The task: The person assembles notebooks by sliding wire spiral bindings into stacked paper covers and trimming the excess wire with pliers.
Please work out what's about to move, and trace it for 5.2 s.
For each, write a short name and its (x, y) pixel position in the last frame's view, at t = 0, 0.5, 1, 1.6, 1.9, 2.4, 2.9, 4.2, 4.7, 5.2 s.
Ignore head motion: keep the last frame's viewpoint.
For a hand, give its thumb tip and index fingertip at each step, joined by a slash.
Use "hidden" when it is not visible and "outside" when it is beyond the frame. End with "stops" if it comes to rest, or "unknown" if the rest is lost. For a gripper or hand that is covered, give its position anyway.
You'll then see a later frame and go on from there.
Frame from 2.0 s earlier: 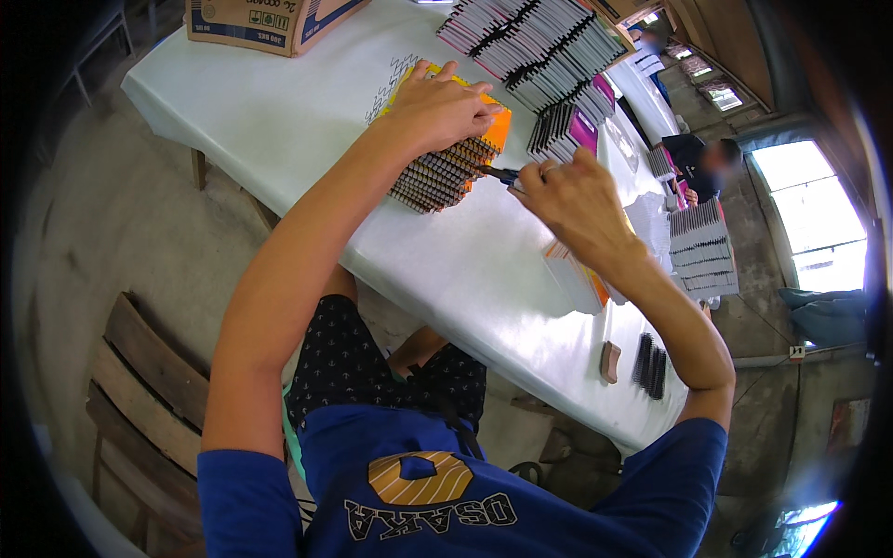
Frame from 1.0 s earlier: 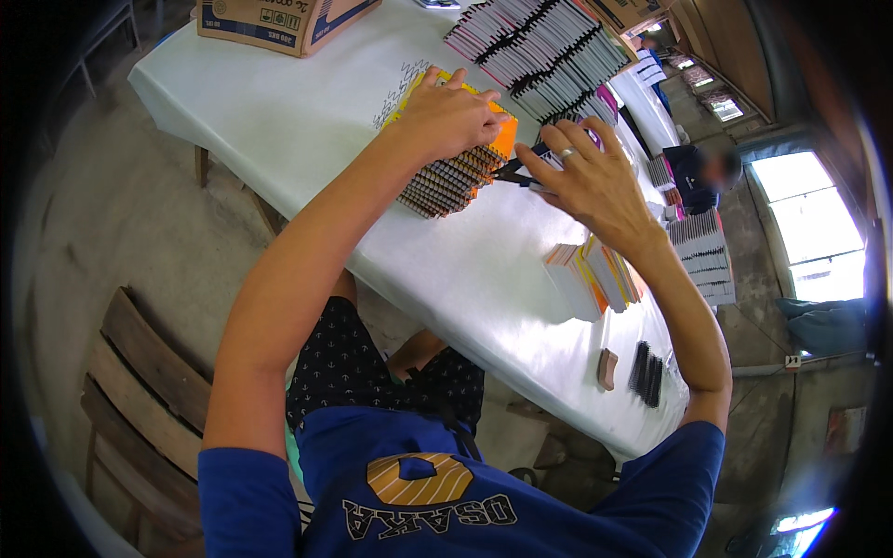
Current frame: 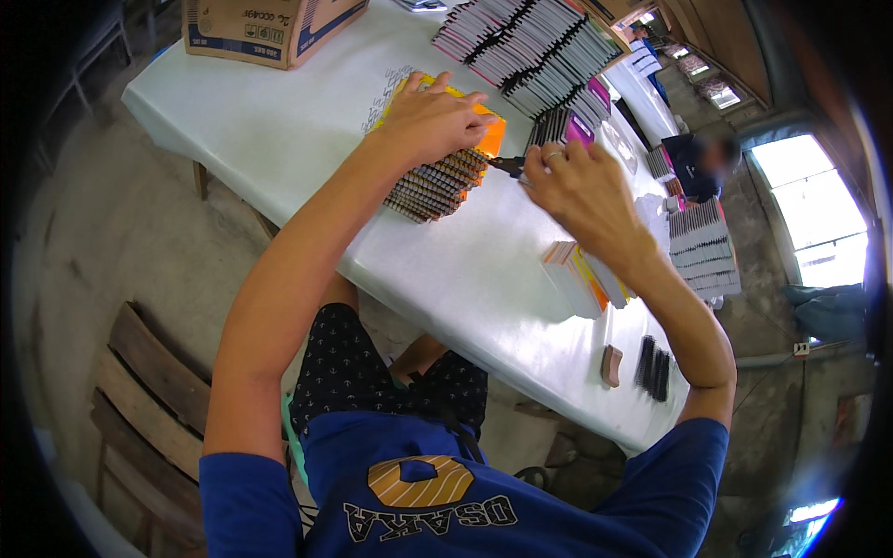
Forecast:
stack of yellow spiral-bound notebooks: (441, 159) (441, 159) (425, 150) (427, 195) (487, 177) (504, 196) stops
blue-handled cutting pliers: (513, 166) (510, 253) (490, 255) (490, 255) (490, 255) (481, 246) (481, 249) (416, 217) (416, 222) (408, 236)
left hand: (481, 130)/(486, 118) (477, 113)/(491, 80) (349, 153)/(345, 171) (433, 136)/(422, 165) (444, 139)/(431, 177) (491, 176)/(490, 137) (450, 194)/(464, 168) (481, 183)/(522, 202) (479, 191)/(520, 202) (474, 190)/(511, 204)
right hand: (557, 187)/(544, 164) (507, 242)/(519, 224) (474, 129)/(427, 139) (481, 289)/(479, 261) (387, 176)/(414, 139) (509, 270)/(522, 257) (493, 267)/(516, 244) (500, 214)/(444, 232) (496, 219)/(444, 240) (492, 227)/(432, 241)

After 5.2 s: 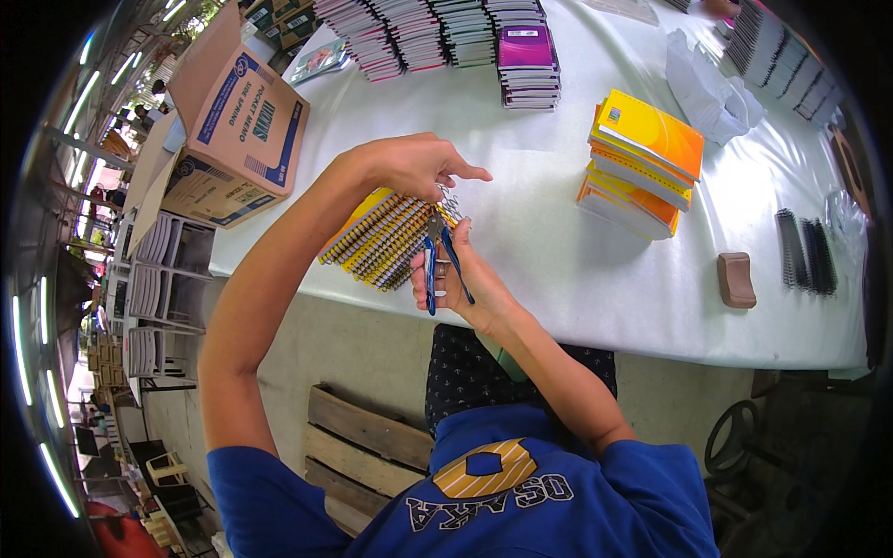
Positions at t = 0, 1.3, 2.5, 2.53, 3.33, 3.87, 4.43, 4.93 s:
blue-handled cutting pliers: (440, 255) (447, 262) (452, 270) (453, 270) (457, 267) (462, 272) stops
left hand: (431, 198)/(487, 175) (439, 199)/(491, 197) (442, 210)/(490, 210) (442, 210)/(491, 210) (447, 216)/(493, 211) (450, 219)/(499, 212) (450, 217)/(492, 208) (456, 216)/(502, 199)
right hand: (468, 217)/(421, 265) (469, 224)/(430, 275) (468, 234)/(440, 283) (470, 232)/(442, 281) (476, 231)/(442, 277) (479, 239)/(441, 286) (472, 235)/(446, 283) (479, 233)/(447, 278)

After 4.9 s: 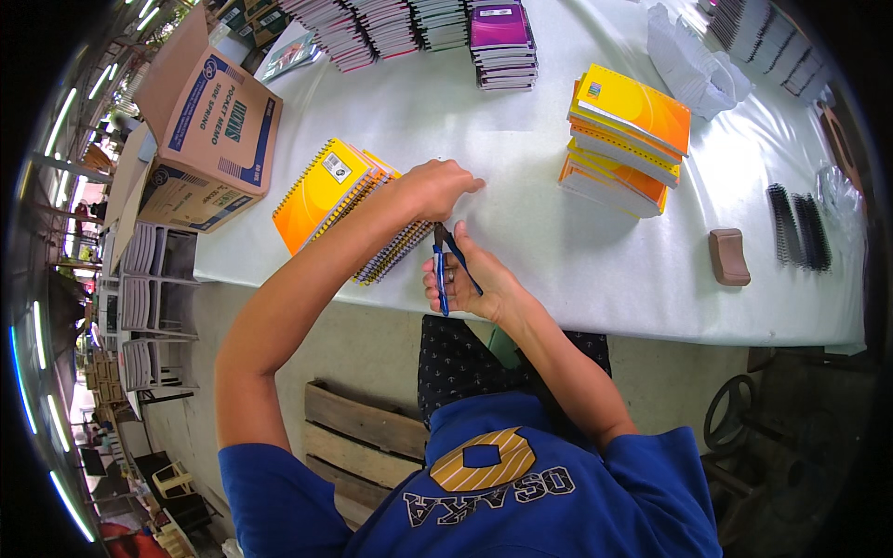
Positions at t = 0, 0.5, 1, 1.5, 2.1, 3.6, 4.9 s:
stack of yellow spiral-bound notebooks: (349, 209) (349, 209) (349, 209) (349, 209) (349, 209) (364, 218) (381, 178)
blue-handled cutting pliers: (446, 258) (445, 250) (443, 261) (534, 219) (568, 234) (568, 234) (497, 198)
left hand: (434, 203)/(481, 183) (440, 208)/(482, 181) (435, 209)/(481, 186) (452, 215)/(486, 187) (363, 198)/(360, 145) (385, 291)/(340, 272) (306, 189)/(286, 159)
right hand: (459, 219)/(428, 267) (457, 214)/(430, 257) (456, 226)/(421, 273) (507, 235)/(537, 232) (457, 237)/(459, 228) (731, 35)/(734, 46) (511, 219)/(489, 195)

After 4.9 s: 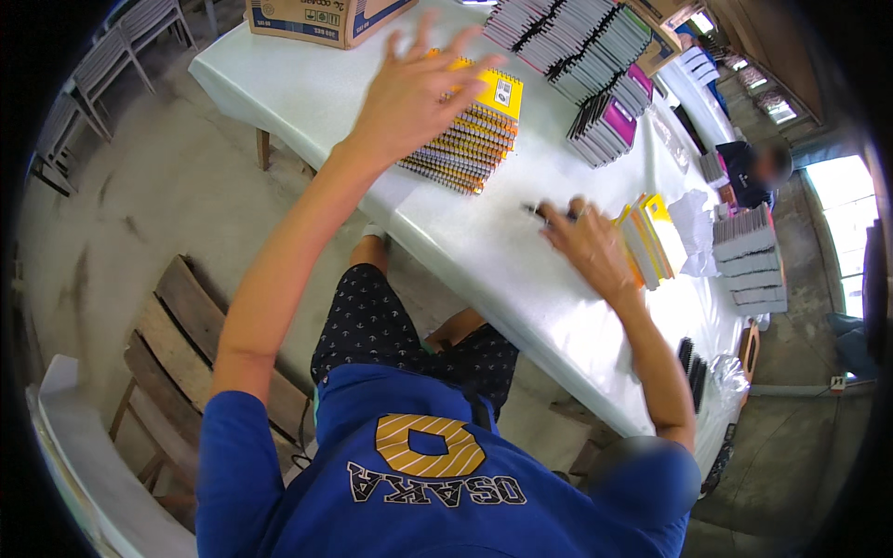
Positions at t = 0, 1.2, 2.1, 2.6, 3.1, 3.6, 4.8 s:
blue-handled cutting pliers: (550, 213) (527, 131) (522, 148) (515, 148) (510, 157) (517, 154) (507, 167)
left hand: (467, 86)/(481, 55) (491, 140)/(498, 98) (475, 146)/(501, 98) (475, 149)/(501, 96) (474, 151)/(502, 97) (475, 151)/(503, 99) (479, 151)/(509, 99)
right hand: (543, 233)/(544, 207) (557, 132)/(534, 118) (547, 149)/(532, 134) (539, 153)/(524, 135) (541, 171)/(532, 154) (532, 167)/(515, 156) (533, 173)/(512, 157)

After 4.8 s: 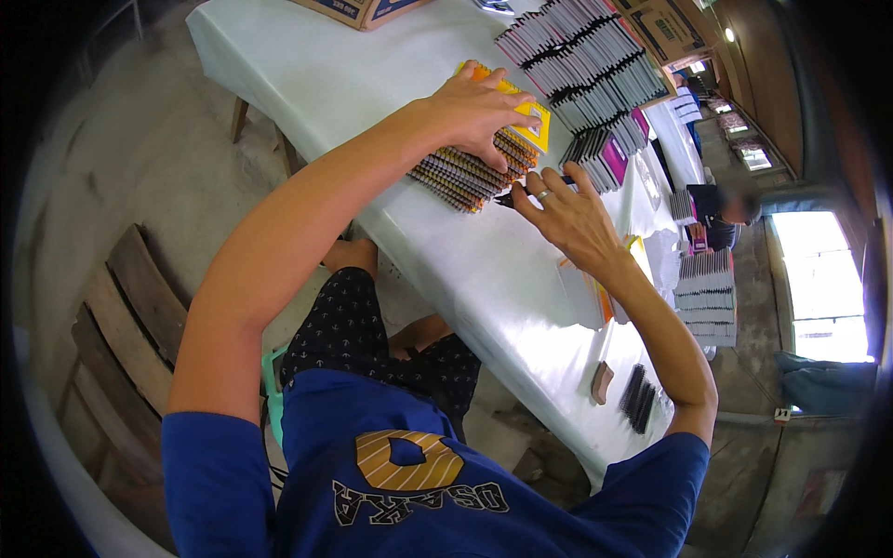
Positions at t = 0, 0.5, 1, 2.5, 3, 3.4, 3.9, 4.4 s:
blue-handled cutting pliers: (520, 195) (523, 190) (526, 192) (499, 200) (490, 208) (500, 206) (492, 210) (491, 210)
right hand: (543, 205)/(528, 187) (531, 210)/(518, 196) (539, 208)/(523, 188) (518, 213)/(505, 200) (511, 229)/(511, 220) (519, 223)/(508, 214) (506, 226)/(493, 213) (505, 228)/(495, 215)

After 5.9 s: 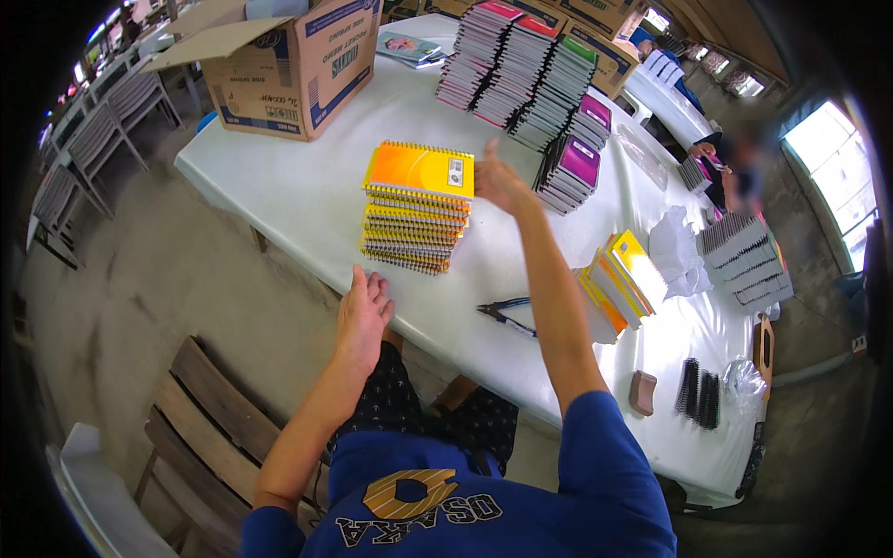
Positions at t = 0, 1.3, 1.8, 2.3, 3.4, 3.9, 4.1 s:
stack of yellow spiral-bound notebooks: (416, 204) (421, 201) (393, 141) (388, 75) (434, 63) stops
blue-handled cutting pliers: (508, 312) (508, 312) (508, 312) (508, 312) (512, 297) (596, 384) (606, 383)
left hand: (345, 264)/(357, 270) (371, 176)/(378, 190) (380, 209)/(353, 170) (373, 125)/(363, 96) (396, 119)/(375, 96) (607, 215)/(588, 224) (581, 195)/(583, 228)
right hand: (480, 140)/(443, 166) (481, 205)/(434, 208) (436, 152)/(404, 161) (415, 82)/(389, 89) (416, 273)/(422, 244) (569, 390)/(573, 371) (629, 354)/(628, 340)

